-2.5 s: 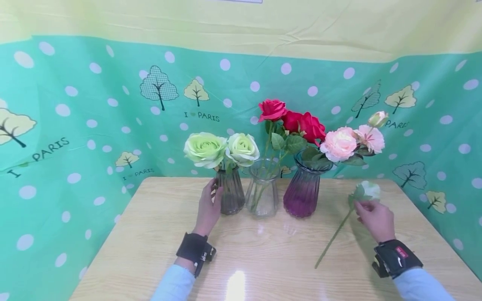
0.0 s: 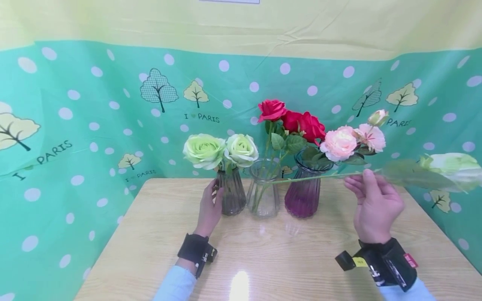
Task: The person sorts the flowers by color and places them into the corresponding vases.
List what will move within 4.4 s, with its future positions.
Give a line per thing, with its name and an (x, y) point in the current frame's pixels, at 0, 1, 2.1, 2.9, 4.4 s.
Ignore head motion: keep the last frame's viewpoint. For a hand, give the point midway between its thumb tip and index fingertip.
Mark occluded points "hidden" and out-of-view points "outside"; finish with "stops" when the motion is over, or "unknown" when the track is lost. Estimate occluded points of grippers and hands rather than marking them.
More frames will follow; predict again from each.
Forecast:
pale green rose with long stem: (399, 171) (364, 149) (303, 144) (277, 136) (255, 136)
right hand: (364, 172) (319, 148) (261, 153) (248, 165) (233, 161)

